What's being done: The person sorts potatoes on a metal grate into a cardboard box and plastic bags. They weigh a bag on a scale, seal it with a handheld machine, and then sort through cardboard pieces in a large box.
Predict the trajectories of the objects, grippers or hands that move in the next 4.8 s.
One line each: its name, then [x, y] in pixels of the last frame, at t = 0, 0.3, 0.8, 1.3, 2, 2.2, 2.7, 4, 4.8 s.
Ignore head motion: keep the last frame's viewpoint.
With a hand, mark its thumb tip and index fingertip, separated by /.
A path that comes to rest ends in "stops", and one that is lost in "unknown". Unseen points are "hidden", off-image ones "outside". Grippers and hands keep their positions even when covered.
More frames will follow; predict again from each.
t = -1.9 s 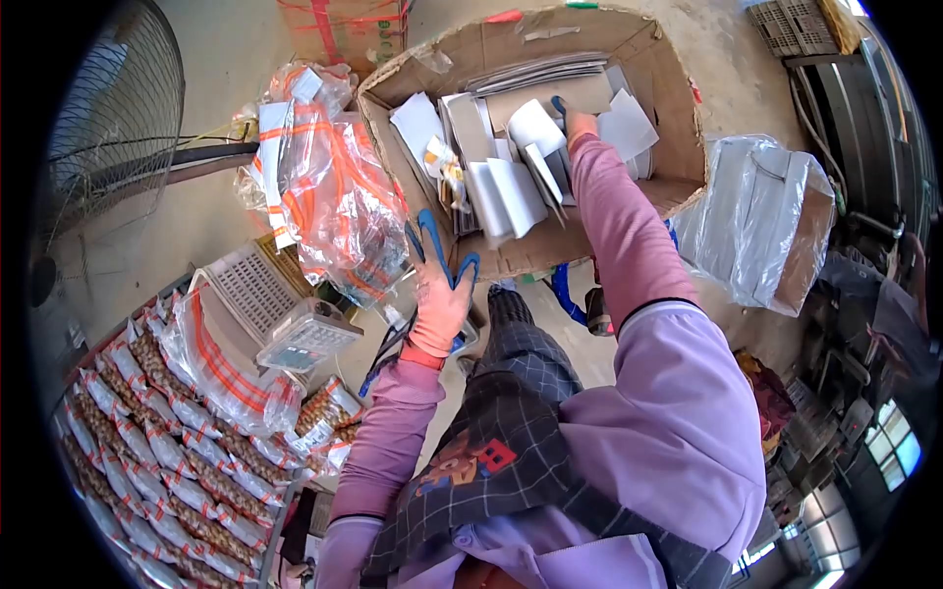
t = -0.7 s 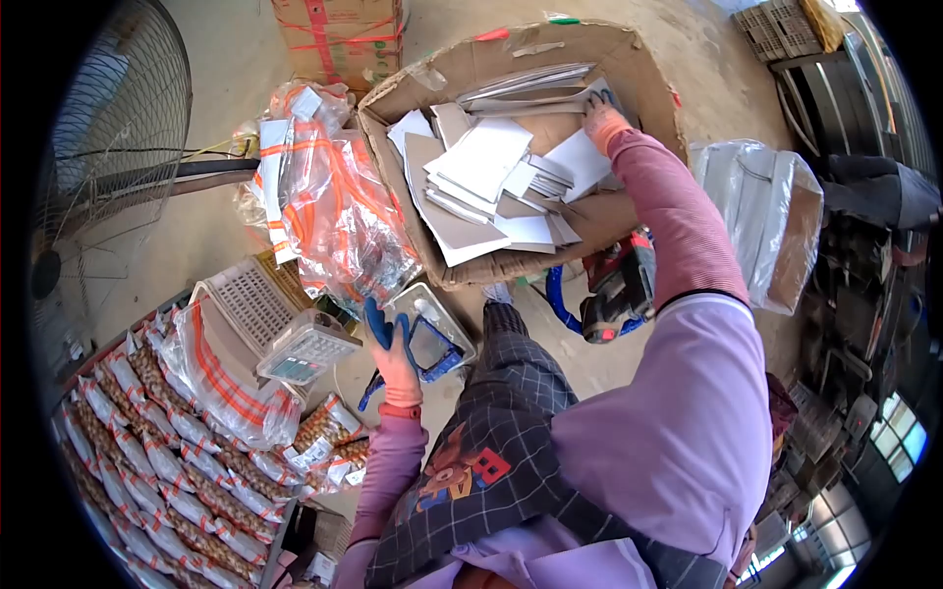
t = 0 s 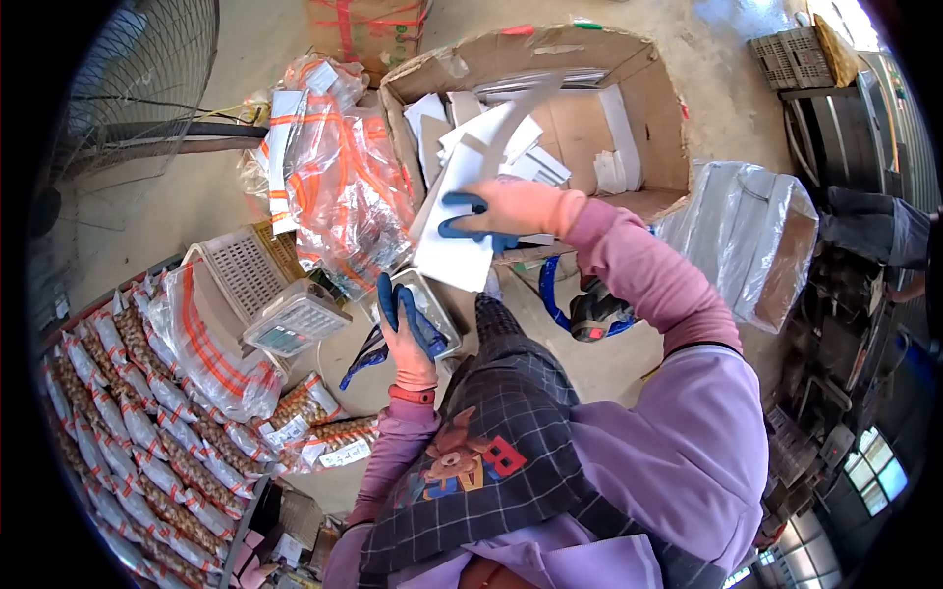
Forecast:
long grey-and-white cardboard strip: [474, 177] [498, 93] [473, 168] [473, 168] [473, 168] [473, 168] [473, 168] hidden hidden
stack of cardboard strips: [542, 81] [553, 79] [541, 136] [500, 173] hidden hidden hidden hidden hidden
white cardboard strip: hidden hidden hidden [547, 102] [547, 102] [542, 100] [513, 92] hidden hidden
left hand: [403, 297]/[388, 276] [381, 319]/[375, 302] [400, 336]/[395, 321] [399, 363]/[398, 344] [398, 373]/[400, 356] [388, 379]/[388, 362] [410, 372]/[411, 358] [496, 472]/[500, 462] [666, 514]/[663, 506]
right hand: [454, 227]/[460, 198] [571, 86]/[577, 59] [543, 136]/[543, 124] [538, 153]/[524, 132] [495, 109]/[503, 98] [548, 90]/[547, 89] [555, 96]/[546, 95] [571, 504]/[568, 506] [562, 527]/[561, 524]

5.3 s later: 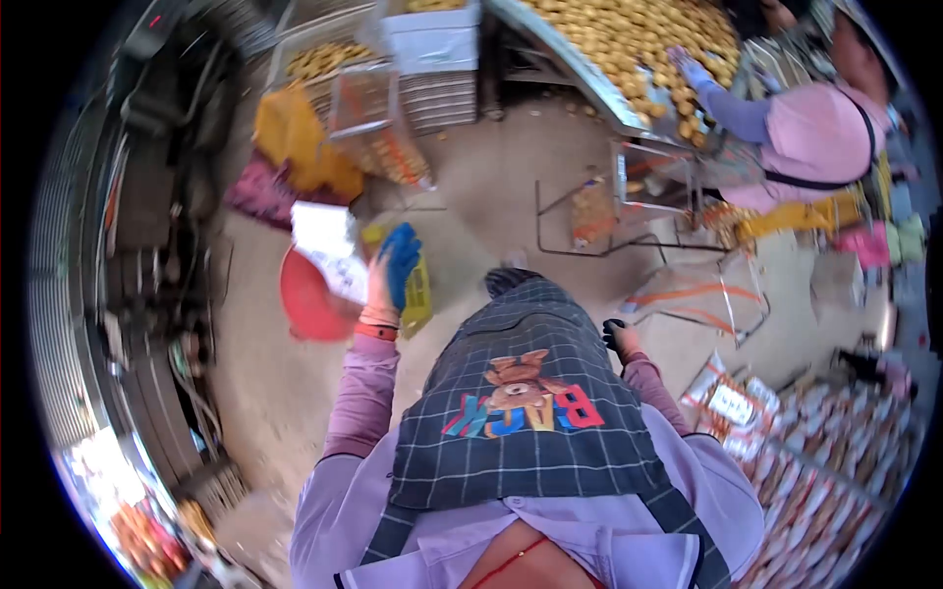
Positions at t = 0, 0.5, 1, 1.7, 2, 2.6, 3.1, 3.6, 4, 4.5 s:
left hand: [392, 243]/[404, 229] [483, 102]/[487, 110] [534, 2]/[537, 10] outside [523, 2]/outside outside outside outside outside [542, 2]/outside
right hand: [607, 322]/[603, 322] [622, 60]/[632, 57] [638, 50]/[648, 50] [574, 30]/[580, 22] [595, 24]/[607, 23] [553, 2]/outside outside [573, 1]/[575, 5] [590, 34]/[594, 26] [608, 33]/[624, 30]

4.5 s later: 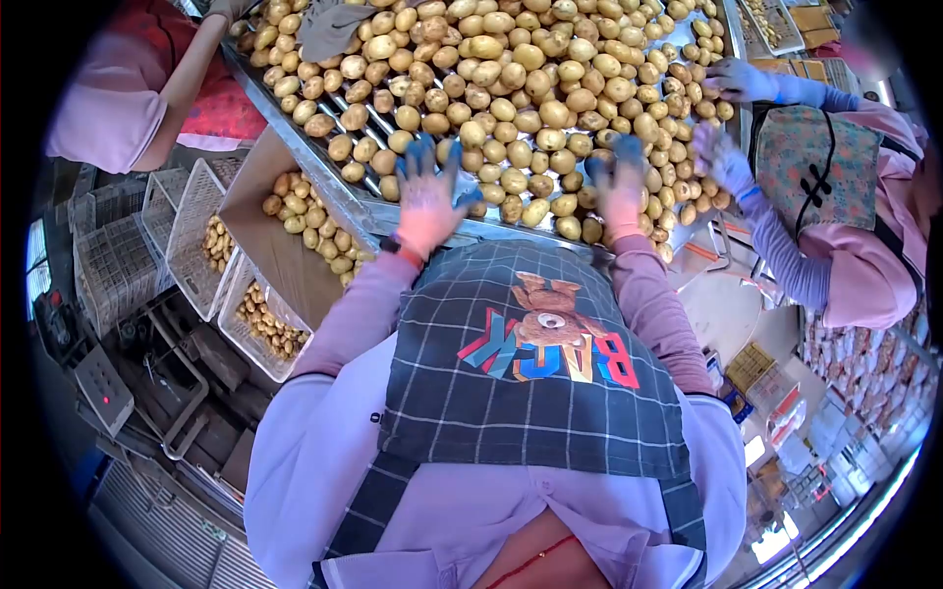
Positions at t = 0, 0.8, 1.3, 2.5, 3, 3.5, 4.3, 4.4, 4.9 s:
left hand: [475, 196]/[455, 143] [456, 175]/[447, 139] [414, 168]/[403, 141] [465, 175]/[461, 145] [531, 141]/[535, 134] [229, 348]/[218, 358] [480, 218]/[478, 170] [511, 218]/[516, 178] [473, 75]/[460, 47]
right hand: [590, 166]/[607, 138] [618, 157]/[623, 138] [603, 209]/[602, 182] [630, 139]/[625, 126] [533, 191]/[549, 150] [587, 191]/[594, 174] [573, 257]/[574, 228] [596, 263]/[595, 236] [649, 197]/[649, 189]

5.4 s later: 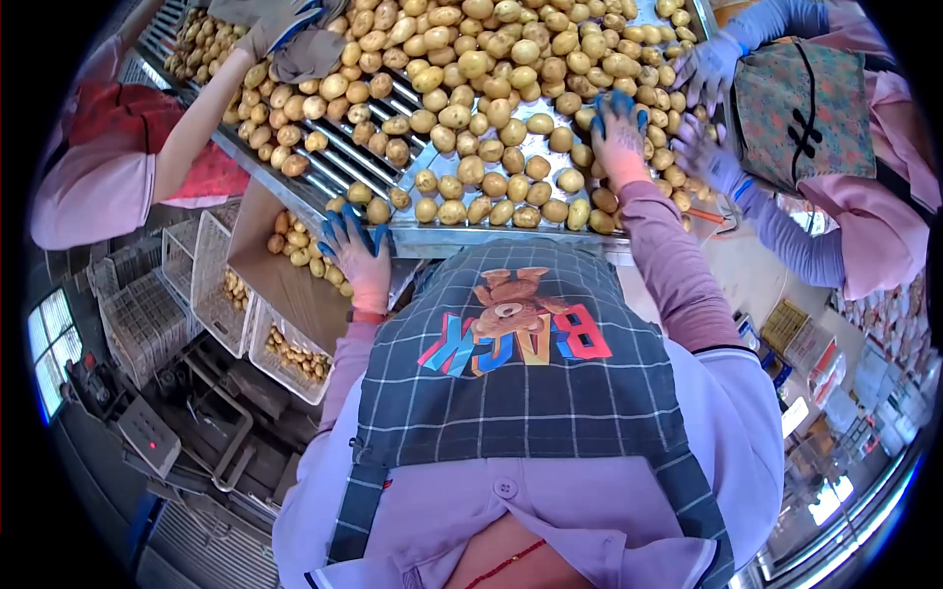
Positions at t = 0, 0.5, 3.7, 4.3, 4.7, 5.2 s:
left hand: [388, 231]/[352, 207] [413, 129]/[388, 107] [346, 447]/[353, 443] [522, 265]/[524, 228] [456, 152]/[419, 118] [425, 196]/[402, 171]
right hand: [593, 122]/[603, 98] [609, 139]/[603, 117] [451, 131]/[450, 107] [599, 141]/[618, 118] [608, 187]/[612, 174] [573, 54]/[582, 46]

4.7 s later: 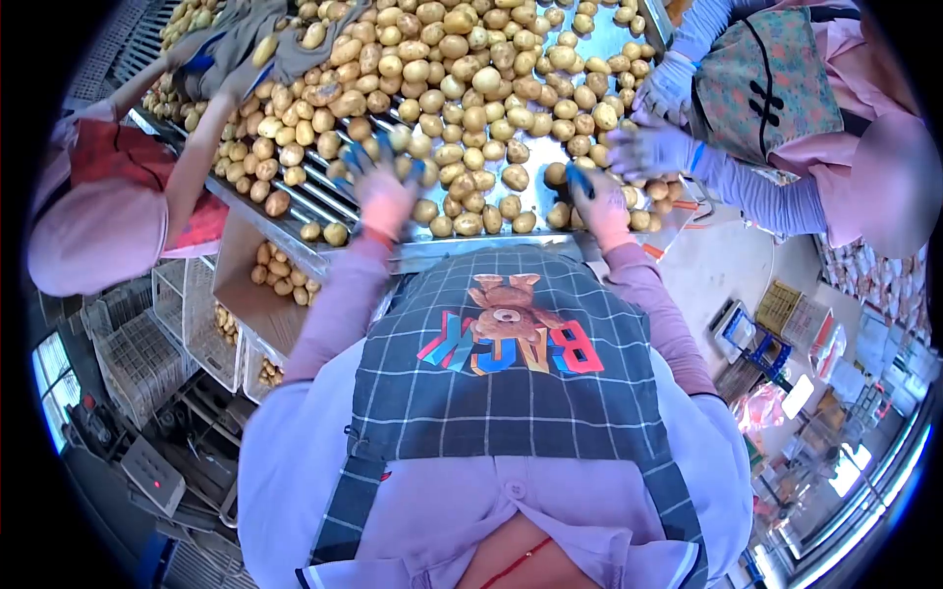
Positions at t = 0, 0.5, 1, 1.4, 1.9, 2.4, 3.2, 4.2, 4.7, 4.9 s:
large round yellow potato: hidden [371, 139] [371, 139] [378, 162] [253, 280] [185, 336] hidden hidden hidden hidden
left hand: [418, 167]/[380, 138] [392, 212]/[368, 191] [323, 145]/[311, 132] [352, 152]/[386, 145] [232, 295]/[246, 253] [210, 308]/[202, 307] [371, 152]/[342, 134] [446, 217]/[437, 193] [389, 115]/[367, 95] [477, 200]/[473, 161]
right hand: [570, 184]/[574, 171] [520, 58]/[529, 49] [544, 80]/[553, 60] [482, 164]/[471, 142] [487, 164]/[480, 141] [493, 162]/[487, 141] [491, 174]/[492, 137] [480, 201]/[463, 178] [488, 141]/[491, 120] [527, 171]/[516, 146]

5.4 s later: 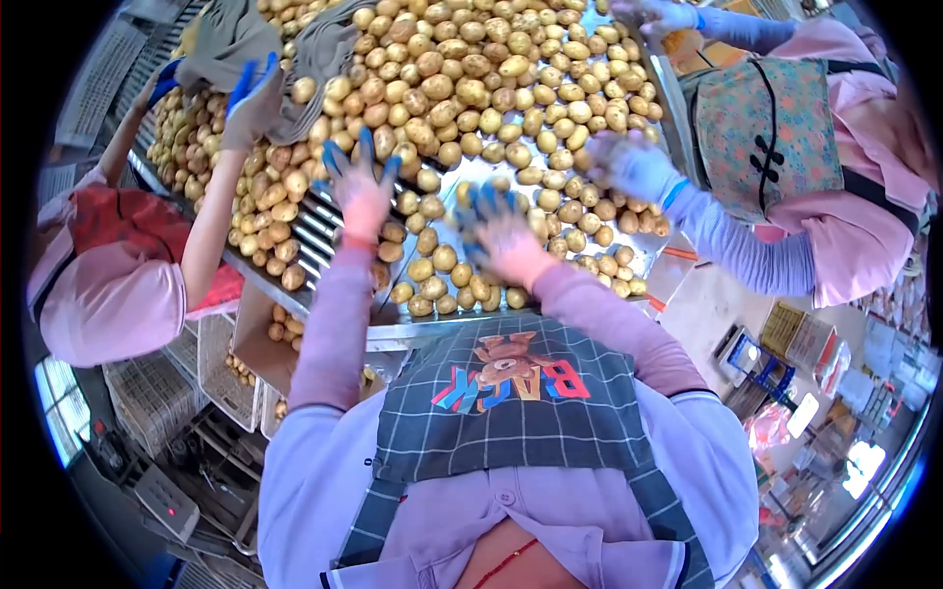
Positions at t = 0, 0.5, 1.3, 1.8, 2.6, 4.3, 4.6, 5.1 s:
left hand: [397, 161]/[363, 132] [402, 230]/[395, 201] [517, 270]/[526, 221] [510, 268]/[572, 269] [544, 284]/[595, 278] [501, 211]/[548, 214] [466, 276]/[524, 278] [456, 315]/[423, 267]
right hand: [472, 249]/[459, 212] [486, 232]/[479, 218] [728, 400]/[739, 359] [684, 345]/[679, 315] [685, 385]/[682, 386] [686, 348]/[681, 330] [623, 301]/[616, 283] [547, 309]/[565, 277]

